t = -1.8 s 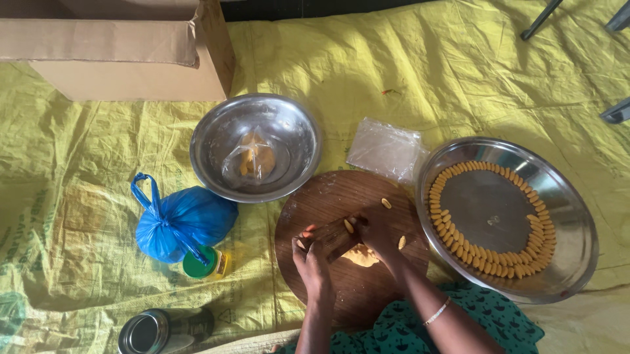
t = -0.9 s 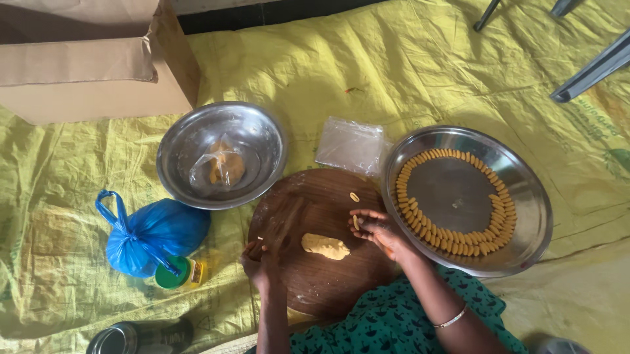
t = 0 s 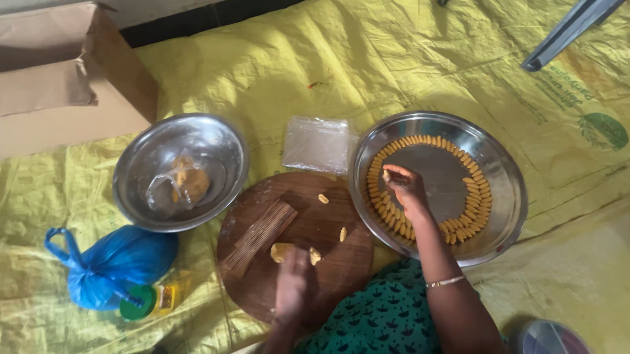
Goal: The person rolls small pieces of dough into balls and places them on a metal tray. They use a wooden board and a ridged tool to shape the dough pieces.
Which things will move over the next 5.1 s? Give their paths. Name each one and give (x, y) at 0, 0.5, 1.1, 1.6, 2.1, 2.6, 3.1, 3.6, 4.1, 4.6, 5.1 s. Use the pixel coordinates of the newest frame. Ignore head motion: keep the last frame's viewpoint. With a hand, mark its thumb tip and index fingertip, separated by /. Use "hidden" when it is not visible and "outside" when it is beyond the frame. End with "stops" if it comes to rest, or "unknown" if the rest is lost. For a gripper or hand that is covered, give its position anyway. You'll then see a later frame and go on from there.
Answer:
small ridged dough piece: (387, 176) (386, 189) (389, 187) hidden hidden hidden hidden hidden hidden hidden hidden
small ridged dough piece: (323, 199) (323, 199) (323, 199) (323, 199) (323, 199) (323, 199) (326, 199) (391, 179) (387, 186) hidden hidden
small ridged dough piece: (343, 234) (343, 234) (343, 234) (343, 234) (343, 234) (343, 234) (343, 234) (343, 234) (343, 234) (343, 234) (376, 203)
left hand: (308, 266)/(308, 251) (347, 279)/(344, 263) (349, 276)/(345, 258) (349, 259)/(348, 244) (351, 250)/(350, 238) (361, 272)/(358, 254) (363, 274)/(362, 258) (359, 275)/(357, 259) (357, 275)/(355, 258) (346, 270)/(341, 256) (344, 267)/(338, 249)
right hand: (382, 177)/(382, 168) (380, 186)/(382, 181) (382, 184)/(384, 181) (593, 66)/outside (362, 168)/(356, 149) (444, 114)/(474, 99) (328, 202)/(330, 192) (391, 177)/(390, 172) (387, 185)/(386, 181) (358, 225)/(348, 224) (359, 245)/(347, 235)

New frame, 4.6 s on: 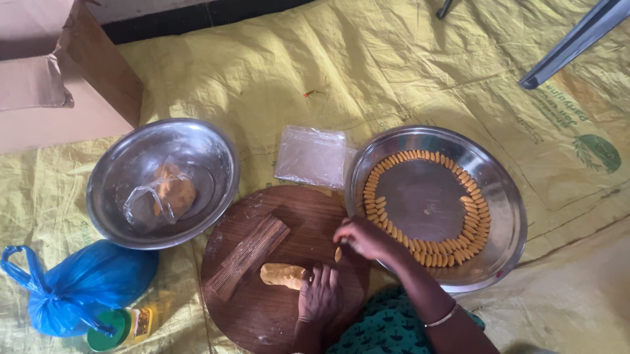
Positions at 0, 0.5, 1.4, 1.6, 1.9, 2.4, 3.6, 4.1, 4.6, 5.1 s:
small ridged dough piece: (338, 254) (375, 225) (502, 128) (559, 128) (393, 174) (380, 196) hidden hidden hidden hidden
left hand: (337, 285)/(331, 271) (335, 282)/(329, 263) (334, 295)/(327, 274) (337, 296)/(330, 277) (337, 295)/(332, 280) (337, 296)/(331, 279) (342, 287)/(341, 268) (296, 267)/(297, 239) (296, 262)/(296, 249) (306, 271)/(295, 248)
right hand: (351, 239)/(340, 237) (351, 259)/(339, 249) (529, 130)/(538, 112) (548, 144)/(555, 130) (398, 172)/(397, 166) (380, 195)/(379, 190) (372, 250)/(364, 231) (302, 271)/(299, 244) (307, 264)/(295, 240) (313, 259)/(300, 247)

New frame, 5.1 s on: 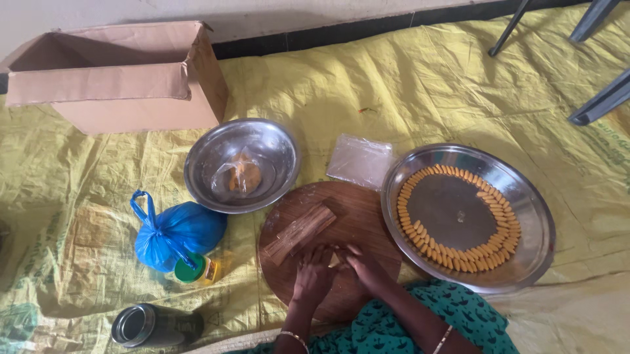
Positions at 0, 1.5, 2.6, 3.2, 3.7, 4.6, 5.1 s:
log of yellow dough: (332, 259) (322, 261) (309, 262) (300, 268) (299, 267) (307, 258) (303, 261)
left hand: (339, 268)/(331, 245) (340, 264)/(339, 252) (331, 259)/(332, 249) (331, 257)/(330, 248) (332, 254)/(324, 242) (347, 252)/(342, 236) (349, 254)/(346, 248)
right hand: (347, 258)/(336, 244) (347, 258)/(343, 242) (335, 255)/(334, 247) (339, 267)/(334, 251) (337, 264)/(336, 253) (358, 245)/(356, 244) (356, 252)/(351, 247)

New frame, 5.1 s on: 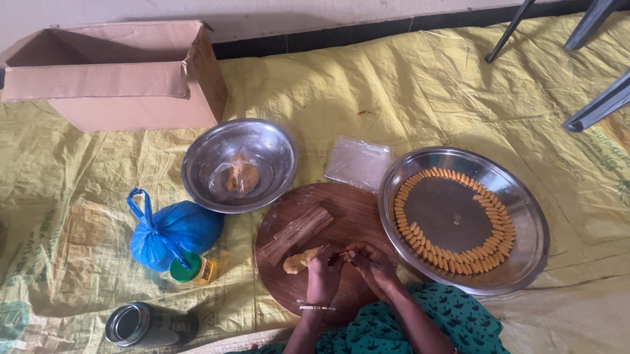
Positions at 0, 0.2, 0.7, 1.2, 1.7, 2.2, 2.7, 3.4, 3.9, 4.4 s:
left hand: (345, 256)/(343, 250) (340, 254)/(339, 250) (337, 256)/(338, 253) (318, 264)/(320, 257) (316, 257)/(317, 248) (345, 260)/(345, 251) (364, 244)/(340, 225) (360, 241)/(331, 222) (373, 255)/(361, 227) (359, 238)/(339, 214)
right hand: (352, 254)/(348, 249) (347, 259)/(343, 250) (352, 253)/(348, 252) (358, 246)/(349, 242) (353, 244)/(346, 244) (349, 247)/(344, 246) (370, 241)/(340, 229) (369, 235)/(334, 229) (381, 244)/(338, 231) (358, 255)/(334, 253)

